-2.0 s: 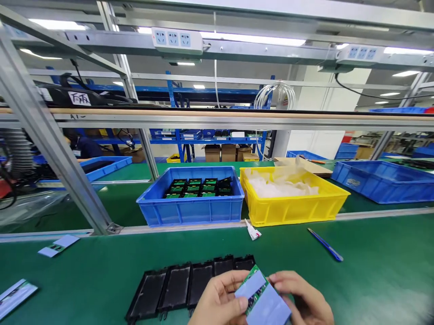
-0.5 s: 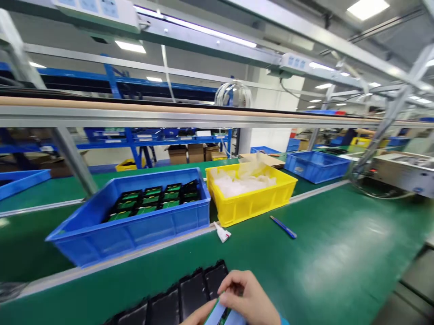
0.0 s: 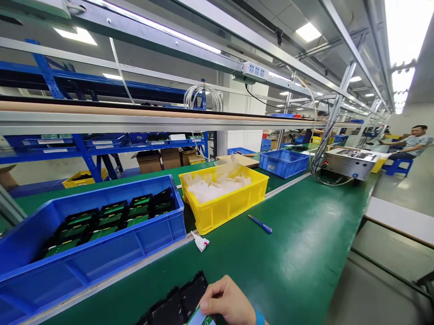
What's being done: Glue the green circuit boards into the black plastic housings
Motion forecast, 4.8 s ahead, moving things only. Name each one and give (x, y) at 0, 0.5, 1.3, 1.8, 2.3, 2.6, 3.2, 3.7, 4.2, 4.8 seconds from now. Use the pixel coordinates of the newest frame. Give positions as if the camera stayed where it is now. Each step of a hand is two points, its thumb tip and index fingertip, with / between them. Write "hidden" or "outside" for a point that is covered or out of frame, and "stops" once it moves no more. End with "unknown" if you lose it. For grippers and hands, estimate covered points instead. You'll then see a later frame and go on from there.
green circuit board with pale blue pads: (202, 318) outside outside hidden hidden (159, 306) (170, 279) (172, 274) (177, 276) (177, 275)
right hand: (198, 309)/(200, 311) (213, 297)/(211, 295) (204, 318)/(203, 312) (217, 318)/(210, 320) (233, 307)/(223, 298) (213, 283)/(203, 279) (210, 287)/(203, 293) (211, 289)/(205, 296) (212, 292)/(207, 301) (216, 291)/(209, 298)

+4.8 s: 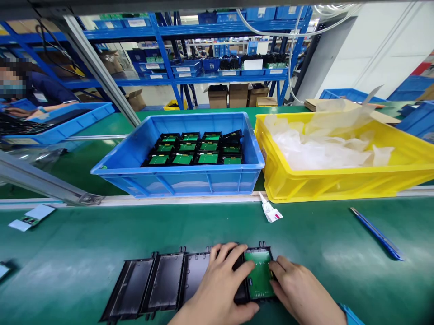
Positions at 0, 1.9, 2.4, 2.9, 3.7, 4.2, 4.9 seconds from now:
green circuit board with pale blue pads: (260, 274) (259, 264) stops
green circuit board with pale blue pads: (3, 271) (3, 271) outside (106, 256) (210, 302) (218, 302) (233, 278)
left hand: (256, 309)/(257, 267) (260, 287)/(255, 248) outside (16, 281)/(87, 242) outside/(214, 282) (185, 307)/(220, 271) outside/(219, 254)

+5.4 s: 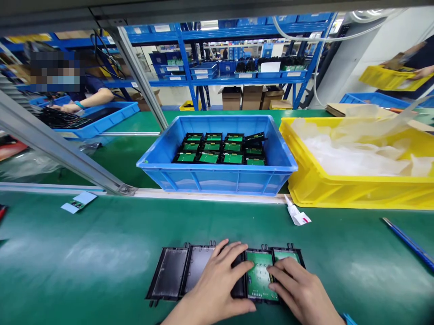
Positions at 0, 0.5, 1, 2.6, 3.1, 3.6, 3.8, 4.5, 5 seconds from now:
green circuit board with pale blue pads: (79, 202) (79, 202) (79, 202) (79, 202) (77, 203) (157, 255) (201, 279) (232, 273) (230, 273)
left hand: (259, 314)/(255, 266) (258, 307)/(258, 271) (256, 307)/(254, 271) (101, 203)/(89, 192) (75, 202)/(56, 194) (123, 270)/(161, 244) (177, 292)/(205, 272) (222, 319)/(215, 239) (222, 316)/(214, 239)
right hand: (276, 279)/(266, 272) (274, 278)/(264, 270) (274, 269)/(262, 266) unknown

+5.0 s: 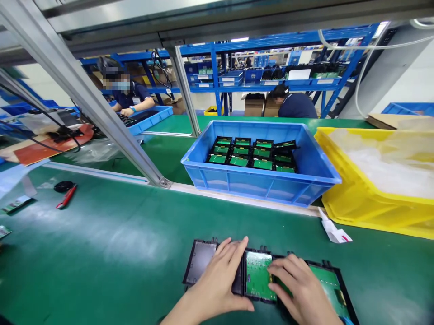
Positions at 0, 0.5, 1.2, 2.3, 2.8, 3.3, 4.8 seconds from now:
white glue tube: (334, 231) (334, 231) (334, 231) (334, 231) (325, 225) (315, 271) (386, 295)
left hand: (256, 315)/(248, 238) (259, 315)/(253, 264) (249, 307)/(255, 269) (249, 289)/(254, 268) unknown
right hand: (272, 277)/(267, 273) (271, 276)/(265, 273) (269, 267)/(262, 271) (264, 271)/(269, 265) (328, 224)/(330, 223) (311, 264)/(316, 262) (398, 317)/(370, 288)

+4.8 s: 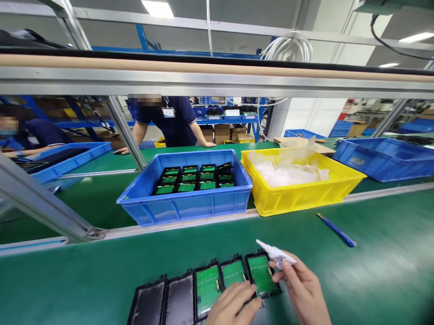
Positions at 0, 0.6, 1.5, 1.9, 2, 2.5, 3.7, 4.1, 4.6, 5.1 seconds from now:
white glue tube: (275, 254) (275, 261) (267, 261) (266, 261) (266, 260) (266, 259) (266, 259) (266, 260) (266, 260) (297, 247)
left hand: (262, 322)/(263, 297) (264, 301)/(270, 290) (276, 319)/(270, 288) (276, 317)/(270, 289) (275, 316)/(270, 288) (273, 316)/(270, 289) outside/(271, 290) outside/(271, 290) (275, 319)/(271, 290) (260, 310)/(259, 266)
right hand: (280, 264)/(272, 255) (282, 268)/(274, 258) (272, 268)/(266, 269) (272, 266)/(267, 268) (271, 264)/(266, 267) (270, 262)/(265, 264) (272, 262)/(268, 267) (272, 263)/(267, 267) (271, 262)/(269, 271) (293, 247)/(290, 245)

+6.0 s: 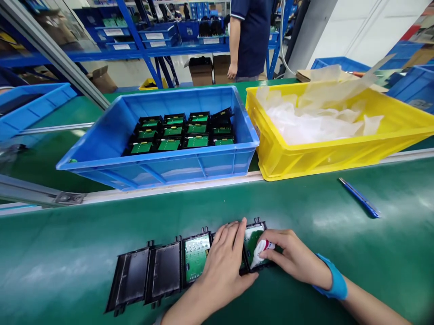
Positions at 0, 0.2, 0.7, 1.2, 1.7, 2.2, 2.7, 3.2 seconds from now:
white glue tube: (261, 251) (261, 252) (261, 251) (261, 250) (261, 248) (261, 246) (257, 256) (267, 238)
left hand: (253, 272)/(248, 219) (253, 271)/(248, 219) (252, 271)/(249, 220) (253, 271)/(249, 220) (253, 271)/(249, 220) (252, 270)/(250, 219) (251, 268)/(250, 219) (231, 285)/(223, 221)
right hand: (258, 250)/(266, 258) (258, 249)/(265, 257) (258, 249)/(264, 256) (258, 247)/(262, 255) (258, 247)/(262, 255) (258, 245)/(261, 252) (258, 253)/(257, 260) (266, 237)/(268, 243)

